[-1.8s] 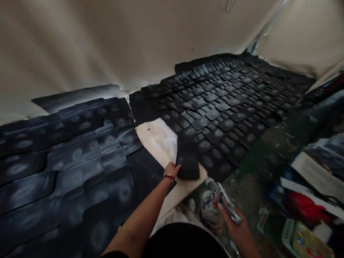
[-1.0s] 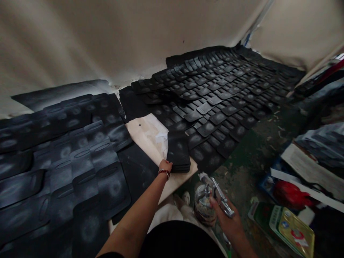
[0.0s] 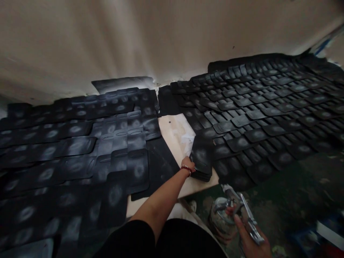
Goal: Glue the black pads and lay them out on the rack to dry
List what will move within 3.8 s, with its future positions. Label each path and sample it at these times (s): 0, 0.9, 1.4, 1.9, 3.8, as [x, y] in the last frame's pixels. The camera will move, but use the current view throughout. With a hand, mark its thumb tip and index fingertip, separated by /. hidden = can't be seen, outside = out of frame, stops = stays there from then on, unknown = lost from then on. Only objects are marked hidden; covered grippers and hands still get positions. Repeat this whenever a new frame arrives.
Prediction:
metal glue spray gun: [232, 214] hidden hidden [220, 206] [229, 213]
black pad: [202, 156] [175, 149] [155, 151] stops
black pad: hidden [199, 158] [199, 158] [201, 155] [161, 181]
left hand: [193, 163]/[190, 160] [167, 165]/[166, 160] [149, 163]/[144, 162] [187, 164]/[185, 164] [154, 197]/[152, 190]

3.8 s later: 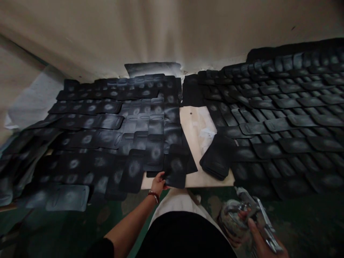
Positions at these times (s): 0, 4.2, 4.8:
metal glue spray gun: [245, 216] [237, 201] [246, 217]
black pad: hidden [214, 152] [224, 154]
left hand: [167, 180]/[166, 173] [165, 129]/[167, 129] [208, 162]/[203, 159]
right hand: [249, 225]/[247, 220] [241, 206]/[241, 207] [251, 222]/[244, 214]

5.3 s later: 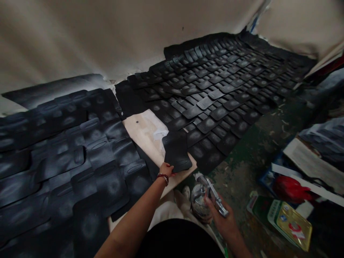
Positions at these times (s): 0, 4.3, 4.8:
black pad: [177, 151] [95, 148] [95, 148]
black pad: hidden [137, 156] [60, 195]
left hand: [172, 166]/[171, 165] [139, 179]/[131, 175] [74, 203]/[61, 210]

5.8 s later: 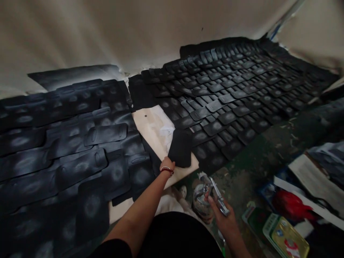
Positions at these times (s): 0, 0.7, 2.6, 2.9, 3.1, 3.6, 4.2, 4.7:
metal glue spray gun: [207, 196] [211, 197] hidden hidden hidden [195, 185] [204, 200] [208, 202]
black pad: [181, 148] [180, 148] [129, 104] [128, 93] [126, 91] [124, 88] stops
left hand: [175, 163]/[170, 162] [173, 162]/[171, 161] [124, 113]/[120, 110] [122, 98]/[119, 96] unknown

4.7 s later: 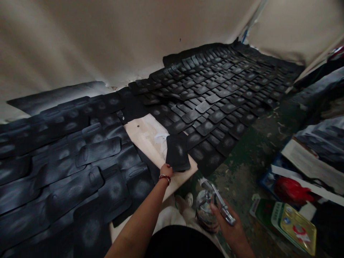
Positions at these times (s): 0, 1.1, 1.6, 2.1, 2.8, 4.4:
metal glue spray gun: [211, 203] hidden hidden [198, 191] [207, 204] [196, 183]
black pad: [178, 152] [152, 132] [119, 110] [122, 112] stops
black pad: hidden [177, 154] [177, 154] [177, 154] [177, 152] [132, 126]
left hand: [171, 168]/[171, 167] [145, 147]/[144, 142] [120, 118]/[117, 117] [157, 157]/[157, 157] [166, 168]/[165, 166] [140, 154]/[141, 154]

